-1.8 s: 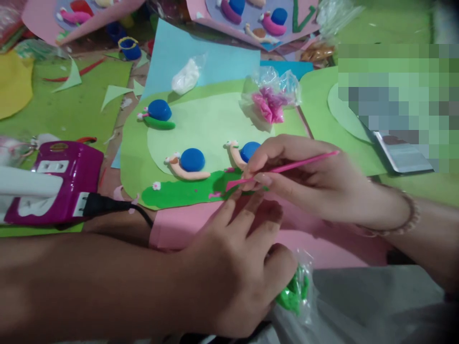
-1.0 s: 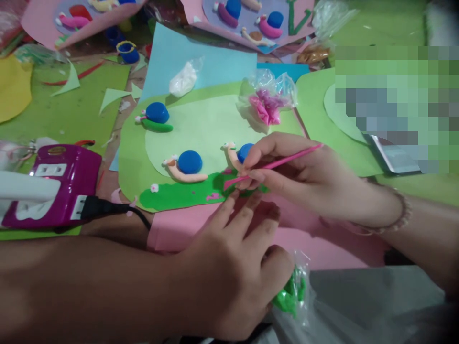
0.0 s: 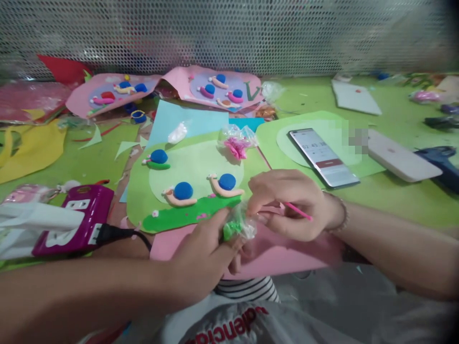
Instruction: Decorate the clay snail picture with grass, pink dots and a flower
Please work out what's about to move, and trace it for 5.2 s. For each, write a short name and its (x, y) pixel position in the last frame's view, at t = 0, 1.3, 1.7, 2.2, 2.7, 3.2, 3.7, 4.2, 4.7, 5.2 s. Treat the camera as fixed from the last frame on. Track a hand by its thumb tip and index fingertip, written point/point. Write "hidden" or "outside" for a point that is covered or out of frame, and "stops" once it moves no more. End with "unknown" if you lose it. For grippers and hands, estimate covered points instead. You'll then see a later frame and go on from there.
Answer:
pink plastic sculpting tool: (285, 205) (237, 215) (234, 220) (232, 216) (246, 231) (244, 227) (249, 229) stops
plastic bag of green clay: (237, 227) (280, 305) (283, 309) (285, 312) (286, 309) (272, 291) (270, 288) (270, 282) stops
left hand: (240, 234)/(244, 232) (260, 313)/(255, 301) (263, 318)/(260, 296) (263, 324)/(262, 296) (265, 320)/(262, 297) (256, 294)/(249, 287) (249, 290)/(244, 285) (246, 286)/(246, 284) (251, 287)/(249, 279) (250, 287)/(248, 279)
right hand: (260, 211)/(257, 226) (217, 207)/(217, 214) (216, 208)/(210, 211) (212, 212)/(215, 210) (228, 219)/(216, 212) (227, 225)/(213, 213) (230, 222)/(213, 211) (228, 220)/(216, 213) (230, 221)/(213, 213) (231, 218)/(215, 210)

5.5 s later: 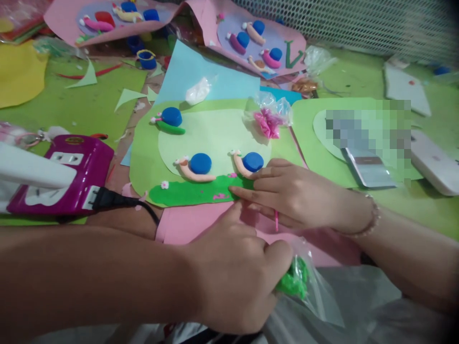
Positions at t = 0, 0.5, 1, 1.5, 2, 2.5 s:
pink plastic sculpting tool: (277, 217) (275, 220) (276, 225) (271, 226) (272, 227) (283, 221)
left hand: (271, 279)/(268, 274) (271, 279)/(268, 270) (271, 278)/(269, 265) (269, 278)/(268, 267) (272, 280)/(265, 276) (269, 281)/(262, 282)
right hand: (252, 209)/(232, 192) (249, 213)/(232, 192) (249, 223)/(227, 191) (243, 217)/(225, 193) (246, 220)/(236, 200) (254, 213)/(237, 196)

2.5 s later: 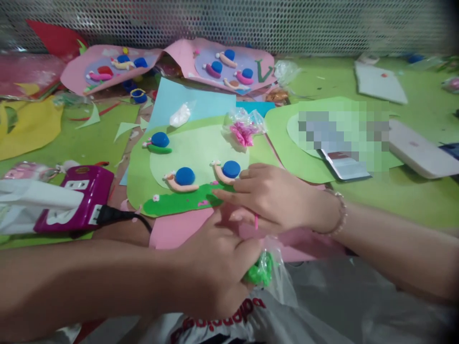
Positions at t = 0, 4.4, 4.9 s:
pink plastic sculpting tool: (256, 219) (300, 190) (319, 201)
plastic bag of green clay: (263, 269) (251, 196) (260, 262)
left hand: (247, 274)/(240, 275) (256, 207)/(231, 148) (256, 259)/(265, 252)
right hand: (227, 214)/(219, 201) (272, 194)/(253, 177) (285, 191)/(260, 195)

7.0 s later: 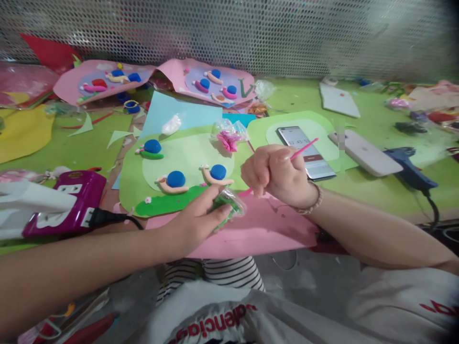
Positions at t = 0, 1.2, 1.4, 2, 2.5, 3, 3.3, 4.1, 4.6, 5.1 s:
pink plastic sculpting tool: (287, 161) (255, 164) (256, 165) (258, 165) (260, 167) (256, 167) (258, 164) (230, 189) (230, 193) (234, 176)
left hand: (234, 204)/(236, 188) (234, 207)/(233, 213) (232, 207)/(234, 210) (234, 206)/(236, 209) (236, 206)/(242, 201) (233, 208)/(234, 210) (233, 207)/(232, 211) (239, 273)/(235, 270) (235, 268)/(233, 267) (230, 268)/(226, 265)
right hand: (285, 145)/(265, 184) (248, 145)/(248, 182) (251, 143)/(251, 180) (257, 147)/(250, 184) (270, 146)/(255, 185) (268, 133)/(259, 178) (266, 120)/(264, 167) (212, 191)/(210, 194) (214, 195)/(211, 199) (225, 181)/(215, 183)

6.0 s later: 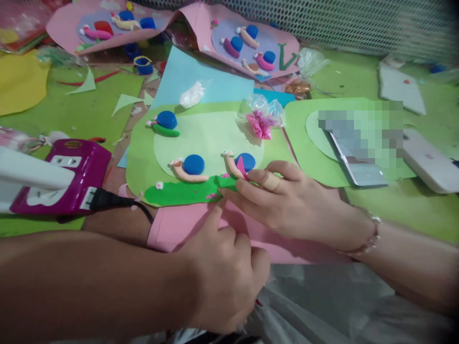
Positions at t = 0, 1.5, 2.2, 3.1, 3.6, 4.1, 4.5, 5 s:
pink plastic sculpting tool: (245, 173) (243, 164) (244, 157) (242, 158) (286, 171) (303, 171) (325, 171) (344, 171)
plastic bag of green clay: hidden hidden hidden hidden hidden hidden (264, 244) (255, 205)
left hand: (253, 279)/(244, 265) (252, 277)/(242, 266) (250, 277)/(243, 269) (251, 275)/(244, 268) (252, 275)/(242, 266) (262, 276)/(246, 265) (274, 253)/(266, 234) (261, 208)/(256, 196)
right hand: (247, 200)/(234, 196) (247, 190)/(222, 189) (243, 191)/(219, 186) (245, 191)/(223, 188) (264, 182)/(241, 181) unknown

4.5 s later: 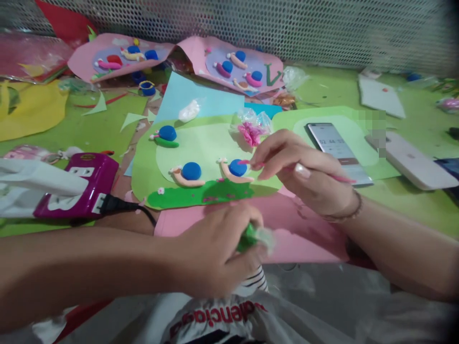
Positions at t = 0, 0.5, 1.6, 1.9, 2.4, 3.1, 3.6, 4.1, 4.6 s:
pink plastic sculpting tool: (294, 170) (310, 170) (251, 173) (249, 175) (250, 176) (249, 178) (249, 174) (251, 179) (249, 183)
plastic bag of green clay: (254, 239) (246, 205) (267, 256) (267, 255) (266, 254) (265, 254) stops
left hand: (262, 245)/(256, 230) (251, 207)/(248, 198) (261, 257)/(261, 256) (261, 257)/(262, 256) (261, 259)/(262, 255) (261, 260)/(261, 256) (262, 259)/(261, 256) (260, 259)/(260, 254) (260, 257)/(261, 251)
right hand: (290, 169)/(263, 181) (307, 139)/(296, 167) (233, 174)/(231, 176) (235, 177)/(230, 178) (235, 177)/(230, 180) (236, 179)/(231, 182) (233, 177)/(230, 179) (236, 185)/(231, 188) (236, 186)/(230, 188)

